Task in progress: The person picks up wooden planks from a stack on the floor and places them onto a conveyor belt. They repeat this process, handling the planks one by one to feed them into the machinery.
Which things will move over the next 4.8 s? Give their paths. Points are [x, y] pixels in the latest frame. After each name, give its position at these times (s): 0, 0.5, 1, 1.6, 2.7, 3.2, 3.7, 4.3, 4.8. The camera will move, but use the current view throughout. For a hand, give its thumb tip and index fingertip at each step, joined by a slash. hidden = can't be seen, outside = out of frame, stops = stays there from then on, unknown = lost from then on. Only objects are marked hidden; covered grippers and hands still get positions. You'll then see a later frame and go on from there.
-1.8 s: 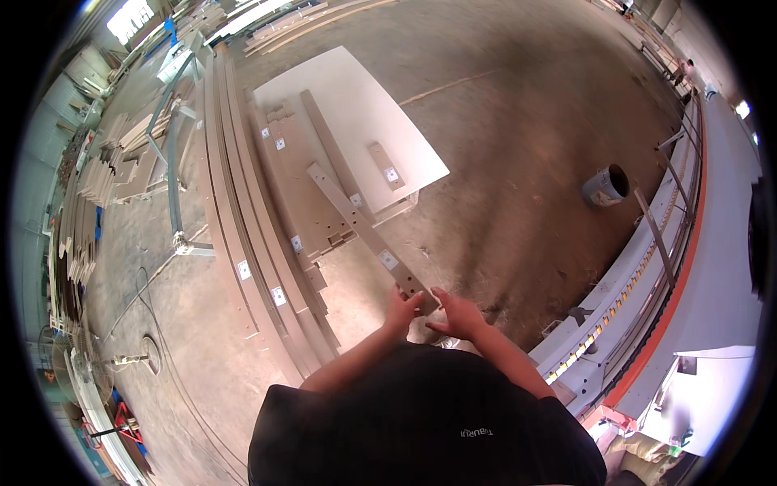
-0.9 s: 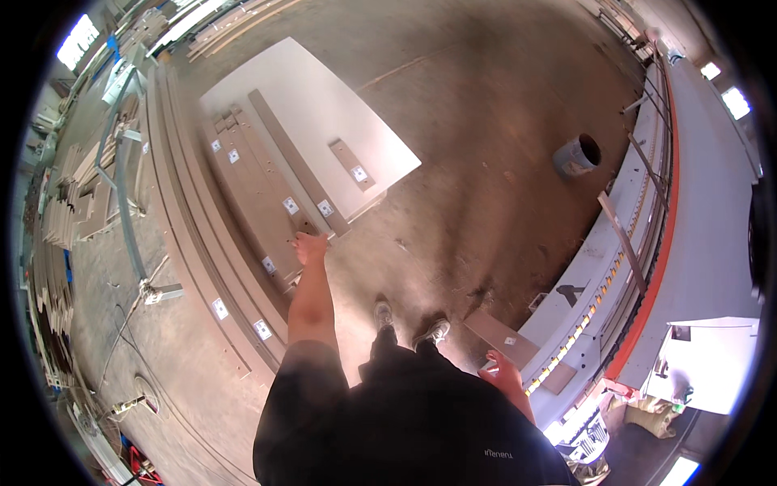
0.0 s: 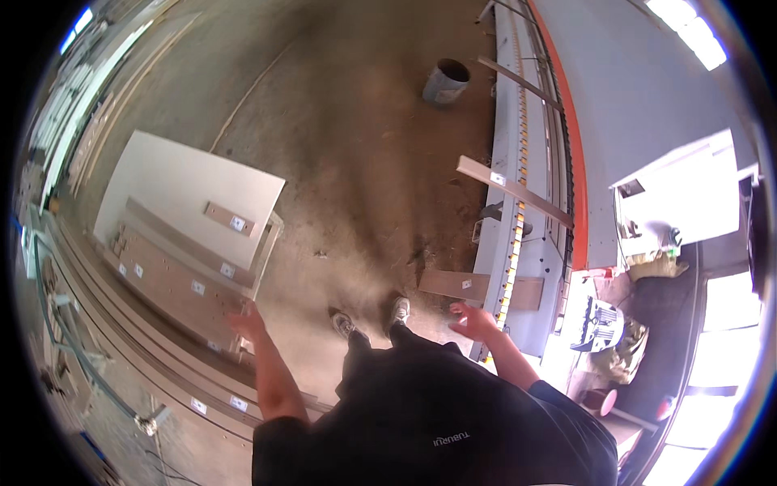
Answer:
brown plank with label: [515, 191] [524, 232] [464, 273] [320, 332] [170, 285] stops
brown plank with label: [522, 81] [522, 81] [522, 81] [522, 81] [522, 81] [522, 81] [491, 239] [359, 268] [275, 318]
left hand: [256, 299]/[237, 311] [356, 346]/[349, 343] [397, 314]/[396, 312] [300, 312]/[302, 304] [234, 298]/[211, 314] [229, 299]/[207, 316] [357, 340]/[352, 334] [380, 281]/[383, 277] [276, 311]/[276, 308]
right hand: [454, 328]/[456, 309] [529, 256]/[537, 236] [486, 291]/[488, 266] [417, 319]/[405, 292] [438, 337]/[436, 316] [469, 319]/[472, 300] [524, 287]/[531, 267] [432, 322]/[421, 297] [366, 332]/[350, 303]

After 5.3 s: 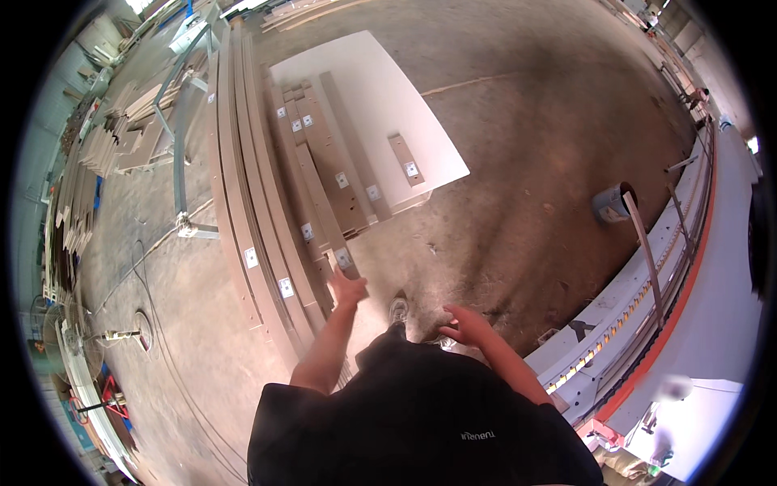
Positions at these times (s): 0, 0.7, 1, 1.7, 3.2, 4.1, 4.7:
brown plank with label: [323, 207] [306, 170] stops
long brown plank with label: [647, 258] [647, 258] [647, 258] [630, 341] [360, 261] [298, 203] [297, 187]
brown drilled plank with label: [677, 216] [677, 216] [677, 216] [677, 216] [677, 216] [677, 216] [574, 357]
left hand: [363, 280]/[337, 265] [336, 234]/[325, 223] [403, 313]/[404, 306] [393, 325]/[391, 320] [401, 287]/[380, 273] [299, 217]/[291, 208] [292, 199]/[287, 190]
right hand: [443, 331]/[446, 307] [478, 375]/[488, 362] [499, 368]/[507, 358] [592, 367]/[604, 356] [427, 344]/[426, 309] [497, 362]/[506, 347] [554, 378]/[578, 363]

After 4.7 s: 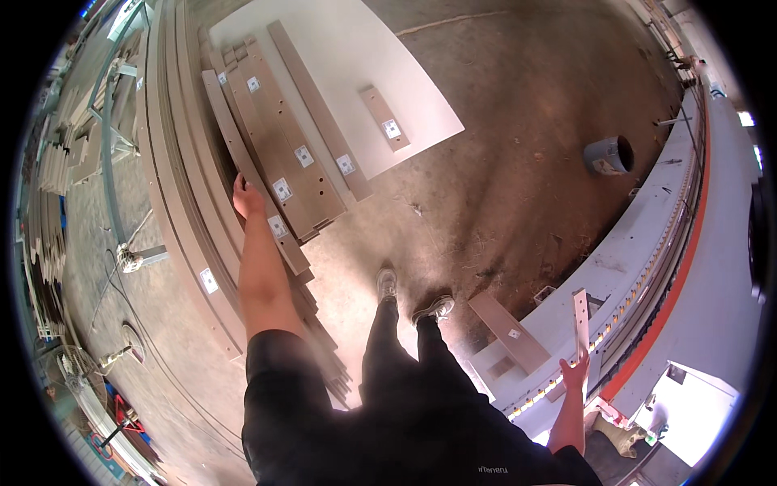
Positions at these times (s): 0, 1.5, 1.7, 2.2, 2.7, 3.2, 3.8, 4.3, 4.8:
long brown plank with label: [249, 173] [245, 151] stops
brown drilled plank with label: [582, 340] [566, 339] [553, 334] [507, 308] [476, 288] [392, 248] [299, 146] [287, 116] [287, 116]
left hand: [247, 183]/[240, 173] [266, 194]/[253, 181] [375, 257]/[379, 250] [511, 312]/[504, 316] [451, 270]/[457, 273] [421, 283]/[412, 264] [355, 222]/[325, 212] [347, 194]/[306, 183] [339, 188]/[303, 179]
right hand: [562, 362]/[586, 346] [561, 350]/[577, 333] [551, 348]/[565, 330] [519, 352]/[533, 331] [538, 376]/[555, 356] [463, 354]/[469, 318] [487, 360]/[496, 336] [486, 381]/[496, 363] [484, 393]/[495, 378]

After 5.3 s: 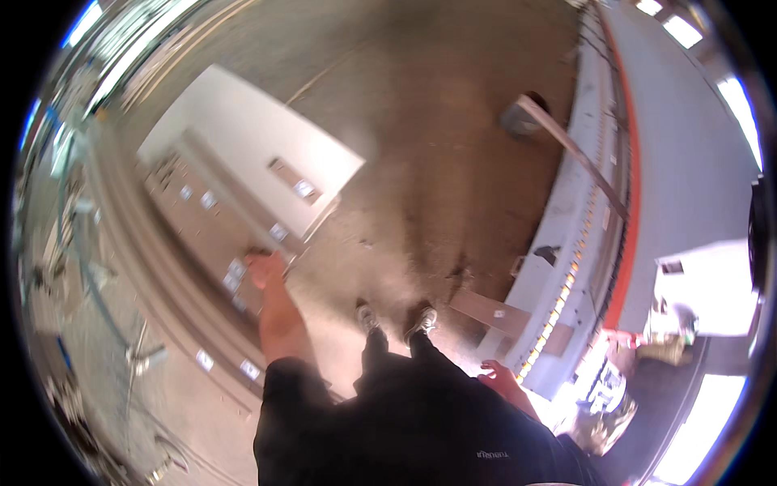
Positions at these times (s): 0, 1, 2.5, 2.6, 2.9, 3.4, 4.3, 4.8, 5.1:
long brown plank with label: [577, 154] [577, 154] [412, 276] [407, 273] [358, 260] [336, 256] [232, 206] stops
short brown plank with label: hidden [648, 232] [648, 232] [648, 232] [648, 232] [648, 232] [648, 232] [624, 301] [622, 306]
left hand: [276, 253]/[252, 262] [365, 324]/[360, 322] [391, 260]/[394, 257] [381, 253]/[384, 251] [334, 245]/[336, 245] [356, 269]/[357, 267] [316, 270]/[320, 270] [414, 327]/[416, 327] [493, 321]/[497, 333]
right hand: [480, 378]/[484, 363] [542, 287]/[545, 278] [515, 349]/[521, 320] [514, 349]/[520, 319] [455, 340]/[457, 302] [440, 322]/[438, 286] [575, 313]/[572, 317] [558, 312]/[556, 314] [525, 326]/[524, 318]

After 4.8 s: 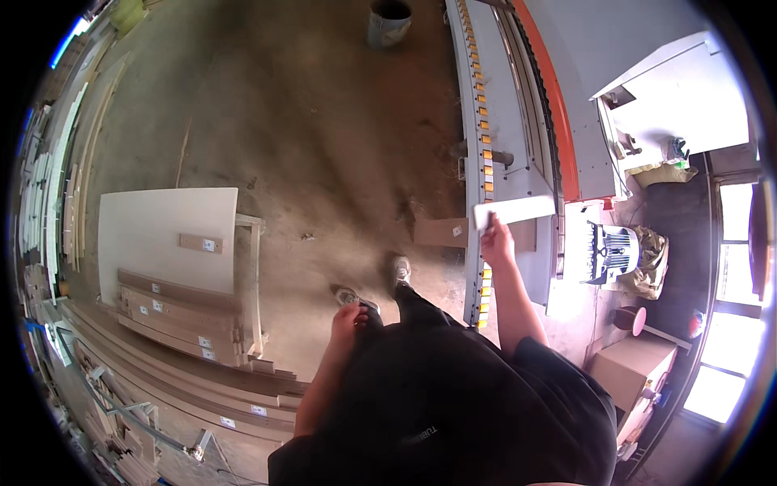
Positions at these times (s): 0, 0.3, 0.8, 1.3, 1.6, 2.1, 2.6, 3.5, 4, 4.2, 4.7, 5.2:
short brown plank with label: [515, 210] [477, 244] [341, 247] [235, 236] [207, 227] [201, 228] stops
long plain brown plank: outside outside outside outside outside outside outside [399, 242] [278, 344] [243, 360] [189, 356] [165, 340]
left hand: [355, 306]/[360, 303] [399, 278]/[416, 285] [338, 285]/[348, 286] [257, 241]/[262, 237] [234, 224]/[238, 221] [350, 310]/[349, 307] [308, 317]/[308, 312] [369, 293]/[366, 283] [281, 304]/[282, 297] [258, 316]/[258, 310] [282, 339]/[262, 346] [233, 329]/[226, 337]
right hand: [496, 216]/[495, 218] [436, 268]/[434, 258] [385, 267]/[382, 256] [451, 301]/[455, 288] [448, 312]/[450, 297] [435, 278]/[434, 265] [478, 174]/[481, 156] [474, 239]/[471, 214] [428, 287]/[413, 260] [381, 314]/[362, 290] [362, 326]/[346, 308] [409, 314]/[403, 295]

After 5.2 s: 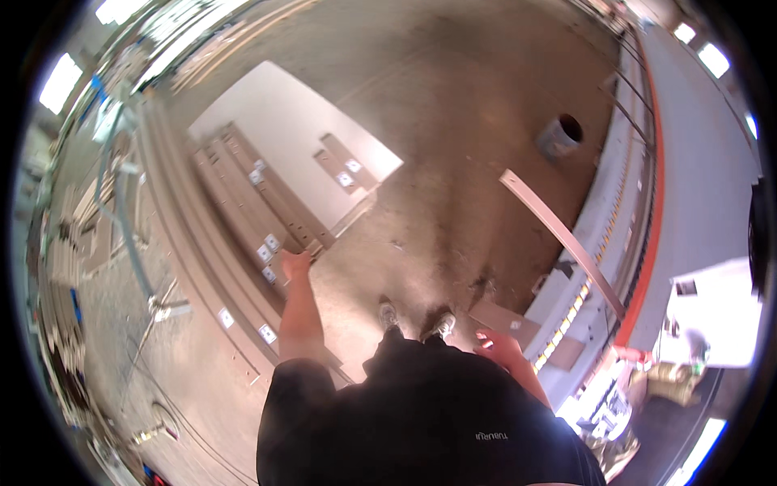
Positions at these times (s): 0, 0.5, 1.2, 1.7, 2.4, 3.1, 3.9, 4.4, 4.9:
long plain brown plank: [566, 239] [546, 273] [430, 286] [339, 262] [246, 216] [251, 207] stops
brown drilled plank with label: [624, 113] [624, 113] [624, 113] [624, 113] [624, 113] [624, 113] [624, 113] [594, 289] [549, 309]
left hand: [307, 253]/[290, 253] [372, 298]/[367, 290] [420, 280]/[425, 278] [355, 260]/[347, 255] [308, 273]/[280, 266] [299, 278]/[291, 273] [375, 320]/[375, 318] [412, 346]/[409, 342] [474, 306]/[479, 303]
right hand: [477, 351]/[480, 335] [561, 309]/[582, 287] [493, 331]/[496, 306] [448, 333]/[446, 302] [459, 340]/[456, 319] [467, 347]/[468, 328] [574, 301]/[584, 291] [588, 312]/[590, 305] [523, 329]/[534, 307]

